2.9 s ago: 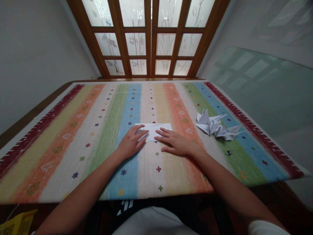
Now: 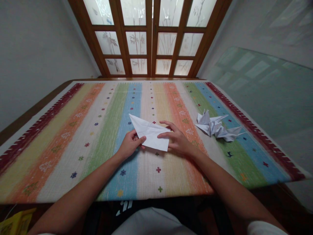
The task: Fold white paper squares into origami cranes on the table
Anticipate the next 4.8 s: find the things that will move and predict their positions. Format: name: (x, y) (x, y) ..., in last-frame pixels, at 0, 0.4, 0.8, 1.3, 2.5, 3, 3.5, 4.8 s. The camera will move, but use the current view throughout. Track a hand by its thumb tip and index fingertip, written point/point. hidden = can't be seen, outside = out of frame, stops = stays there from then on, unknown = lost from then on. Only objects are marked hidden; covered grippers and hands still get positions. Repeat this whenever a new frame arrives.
folded white paper square: (151, 135) (151, 134) (151, 136) (153, 143) (155, 147) (155, 149) (155, 151) (153, 155)
left hand: (148, 137)/(146, 134) (151, 144)/(149, 143) (151, 145)/(150, 143) (149, 139)/(146, 145) (147, 144)/(155, 136) (150, 143)/(152, 140) (156, 153)/(155, 143) (152, 167)/(149, 160)
right hand: (161, 143)/(157, 139) (162, 138)/(163, 136) (161, 141)/(158, 136) (161, 143)/(157, 142) (160, 147)/(154, 139) (159, 149)/(154, 142) (158, 152)/(154, 147) (160, 160)/(156, 156)

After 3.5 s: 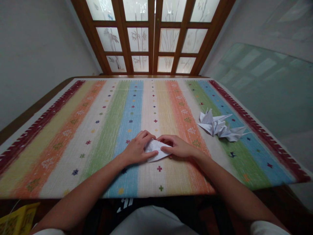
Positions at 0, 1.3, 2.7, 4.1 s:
folded white paper square: (156, 149) (154, 153) (154, 142) (151, 142)
left hand: (157, 152)/(157, 142) (153, 165)/(150, 159) (152, 151)/(146, 151) (152, 151)/(150, 153)
right hand: (160, 150)/(156, 146) (161, 159)/(157, 155) (159, 148)/(163, 149) (161, 141)/(161, 124)

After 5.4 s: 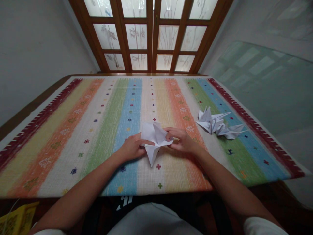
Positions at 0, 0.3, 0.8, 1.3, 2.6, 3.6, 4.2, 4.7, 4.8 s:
folded white paper square: (155, 140) (154, 139) (153, 134) (156, 139) (152, 133) (151, 133) (151, 134) stops
left hand: (147, 149)/(153, 146) (150, 149)/(151, 148) (150, 144)/(146, 122) (147, 139)/(148, 125) (147, 143)/(149, 138) (146, 137)/(148, 137) (147, 137)/(149, 136) (146, 136)/(148, 130) (146, 136)/(150, 128)
right hand: (166, 144)/(169, 145) (165, 139)/(169, 139) (158, 141)/(159, 125) (160, 140)/(161, 130) (153, 140)/(153, 142) (155, 136)/(154, 131) (156, 136)/(154, 132) (156, 136)/(151, 134) (155, 137)/(151, 137)

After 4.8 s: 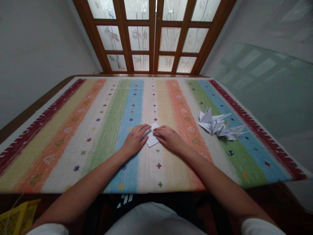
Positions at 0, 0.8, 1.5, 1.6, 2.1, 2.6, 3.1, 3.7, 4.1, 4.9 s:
left hand: (147, 136)/(152, 128) (148, 137)/(152, 131) (148, 136)/(152, 132) (149, 136)/(152, 132) (149, 136)/(153, 132) (148, 136)/(151, 133) (147, 137)/(149, 135) (148, 138)/(146, 138) (143, 137)/(143, 140) (151, 147)/(147, 147)
right hand: (156, 137)/(152, 137) (158, 137)/(154, 133) (158, 136)/(156, 137) (158, 136)/(158, 139) (161, 136)/(163, 139) (160, 133)/(161, 131) (158, 139)/(157, 126) (159, 140)/(154, 131) (162, 135)/(160, 141) (156, 142)/(156, 144)

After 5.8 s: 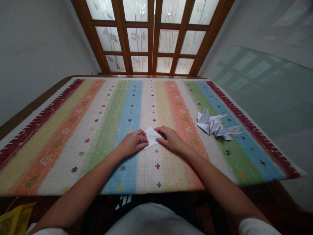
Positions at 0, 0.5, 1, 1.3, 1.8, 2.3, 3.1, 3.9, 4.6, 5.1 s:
left hand: (147, 144)/(148, 145) (146, 144)/(147, 139) (147, 144)/(150, 135) (147, 143)/(150, 140) (147, 145)/(149, 139) (146, 146)/(148, 139) (147, 144)/(147, 138) (144, 141)/(149, 141) (150, 151)/(154, 137) (150, 151)/(153, 134)
right hand: (157, 139)/(153, 132) (158, 137)/(154, 132) (157, 138)/(153, 139) (157, 140)/(153, 142) (158, 140)/(154, 142) (160, 141)/(156, 142) (160, 141)/(157, 142) (162, 142)/(159, 145) (160, 138)/(158, 137) (161, 137)/(159, 139)

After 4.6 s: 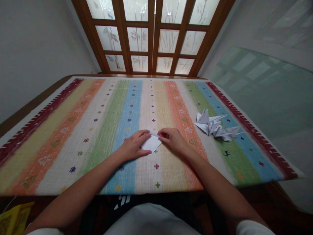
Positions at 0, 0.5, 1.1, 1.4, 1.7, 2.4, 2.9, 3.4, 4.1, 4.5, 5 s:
folded white paper square: (152, 142) (152, 142) (151, 141) (152, 141) (151, 140) (151, 139) (150, 138) (149, 136) stops
left hand: (149, 151)/(153, 137) (149, 151)/(152, 134) (149, 151)/(153, 131) (150, 151)/(151, 129) (151, 153)/(151, 128) (152, 152)/(151, 128) (152, 149)/(151, 129) (152, 145)/(152, 131) (150, 144)/(150, 131) (147, 143)/(150, 130) (144, 144)/(150, 129)
right hand: (159, 138)/(157, 137) (160, 137)/(158, 139) (159, 135)/(157, 132) (156, 137)/(153, 128) (155, 137)/(154, 124) (152, 151)/(153, 122) (153, 152)/(151, 124) (152, 145)/(152, 120) (152, 142)/(154, 119) (153, 142)/(153, 118) (155, 140)/(152, 127)

